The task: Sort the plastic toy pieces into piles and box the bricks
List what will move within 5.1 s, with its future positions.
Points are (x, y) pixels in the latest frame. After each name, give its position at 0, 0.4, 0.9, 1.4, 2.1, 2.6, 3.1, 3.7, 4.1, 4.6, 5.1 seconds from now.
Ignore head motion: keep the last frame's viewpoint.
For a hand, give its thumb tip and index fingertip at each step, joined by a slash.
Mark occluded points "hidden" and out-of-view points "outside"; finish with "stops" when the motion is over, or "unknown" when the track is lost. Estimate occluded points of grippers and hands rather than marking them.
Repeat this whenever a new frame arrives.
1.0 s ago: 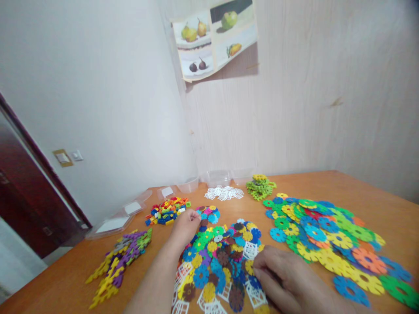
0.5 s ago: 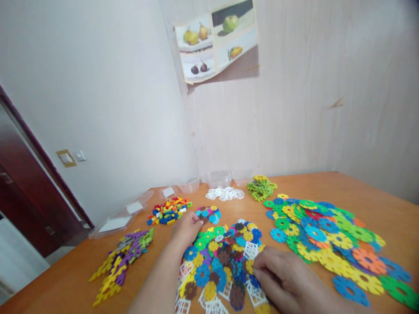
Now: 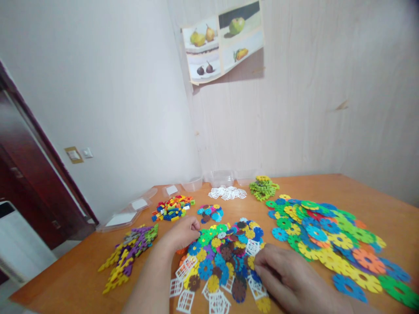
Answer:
green flower disc: (206, 236) (206, 236) (207, 236) (209, 232) (255, 247) (303, 211) (303, 210) hidden hidden hidden hidden
green flower disc: hidden hidden hidden hidden hidden (211, 234) (211, 232) (212, 230) (229, 230) (264, 211) (290, 209)
left hand: (197, 236)/(199, 232) (200, 230)/(198, 228) (205, 235)/(202, 234) (207, 229)/(204, 229) (247, 244)/(242, 239) (211, 223)/(210, 224) unknown
right hand: (259, 271)/(261, 282) (259, 269)/(261, 281) (260, 269)/(262, 281) (260, 265)/(259, 275) (260, 245)/(254, 245) (307, 212)/(307, 219) (311, 214)/(309, 210) (285, 221)/(282, 221) (260, 236)/(253, 226) (267, 214)/(264, 209) (296, 210)/(294, 210)

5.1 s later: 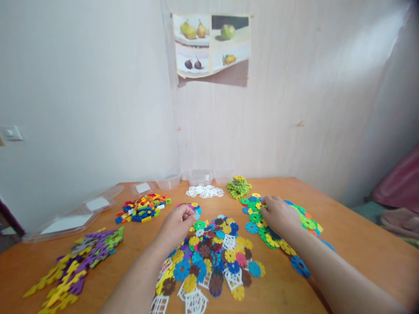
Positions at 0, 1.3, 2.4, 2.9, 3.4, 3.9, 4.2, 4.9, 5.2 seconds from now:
white lattice piece: (229, 242) (226, 241) (207, 193) hidden hidden hidden hidden hidden hidden
white lattice piece: hidden hidden (230, 243) (230, 243) (226, 239) (215, 204) (213, 194) hidden hidden
left hand: (197, 216)/(194, 219) (175, 213)/(174, 218) (175, 224)/(175, 227) (176, 226)/(175, 229) (178, 223)/(175, 226) stops
right hand: (265, 206)/(264, 207) (229, 243)/(234, 242) (213, 198)/(215, 193) (226, 222)/(228, 220) (229, 248)/(232, 238) (215, 206)/(219, 205) (216, 198)/(218, 194) (231, 245)/(233, 239) (225, 233)/(230, 236)

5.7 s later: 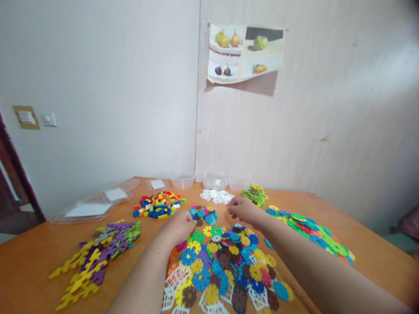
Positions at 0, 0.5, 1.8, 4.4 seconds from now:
left hand: (194, 223)/(191, 228) (194, 221)/(193, 225) (214, 217)/(211, 229) (150, 204)/(151, 204)
right hand: (230, 211)/(230, 211) (228, 229)/(230, 229) (214, 226)/(215, 231) (169, 195)/(171, 194)

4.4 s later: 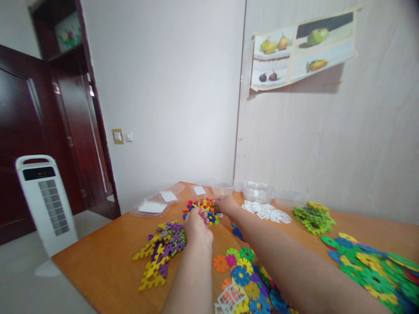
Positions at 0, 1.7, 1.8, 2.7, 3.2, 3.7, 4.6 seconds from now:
left hand: (198, 208)/(199, 208) (194, 207)/(195, 208) (194, 207)/(195, 208) (199, 206)/(198, 205) (247, 229)/(245, 226) (256, 253)/(256, 247) (254, 248)/(256, 240)
right hand: (212, 201)/(212, 200) (216, 203)/(215, 204) (215, 203)/(214, 204) (243, 205)/(242, 211) (327, 264)/(327, 275) (335, 274)/(331, 286) (333, 277)/(340, 297)

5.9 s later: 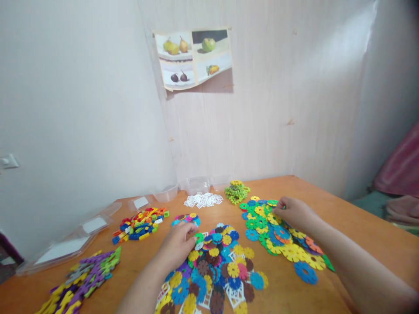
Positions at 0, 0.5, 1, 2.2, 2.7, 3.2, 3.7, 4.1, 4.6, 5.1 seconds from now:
green flower disc: (200, 237) (198, 237) (196, 232) (268, 210) (266, 209) hidden hidden hidden hidden hidden
small white flower disc: hidden hidden hidden hidden (200, 244) (190, 234) (183, 230) (183, 229) hidden hidden
small yellow flower disc: hidden hidden hidden hidden hidden hidden (189, 256) (190, 254) (178, 229) hidden
left hand: (195, 238)/(198, 234) (195, 241)/(200, 236) (195, 231)/(195, 230) (194, 233)/(192, 234) (198, 252)/(199, 247) (187, 233)/(187, 236) (181, 242)/(181, 241) (189, 260)/(188, 256) (178, 224)/(174, 222) (196, 257)/(197, 253)
right hand: (274, 210)/(279, 213) (261, 213)/(265, 219) (245, 230)/(245, 234) (271, 212)/(275, 215) (267, 208)/(270, 211) (257, 216)/(258, 218) (253, 221)/(254, 225) (249, 226)/(251, 230) (249, 229)/(250, 233) (248, 230)/(251, 236)

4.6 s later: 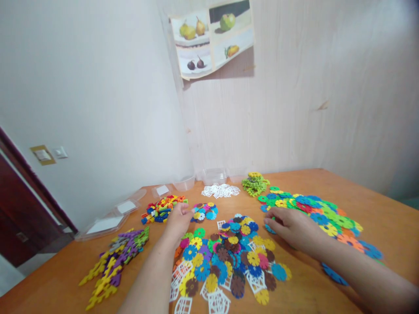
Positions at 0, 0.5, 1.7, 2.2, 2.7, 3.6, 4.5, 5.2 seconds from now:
small brown flower disc: hidden (215, 236) (190, 215) (190, 215) (190, 215) (190, 215) (190, 215) hidden
left hand: (197, 211)/(193, 209) (215, 241)/(216, 239) (219, 237)/(224, 236) (219, 232)/(223, 235) (222, 237)/(226, 235) (202, 212)/(200, 208) (222, 235)/(226, 237) (218, 227)/(221, 225)
right hand: (269, 221)/(271, 225) (269, 222)/(271, 228) (267, 223)/(269, 229) (267, 223)/(269, 230) (264, 225)/(265, 230) (263, 225)/(265, 231) (261, 229)/(261, 234) (261, 229)/(262, 235)

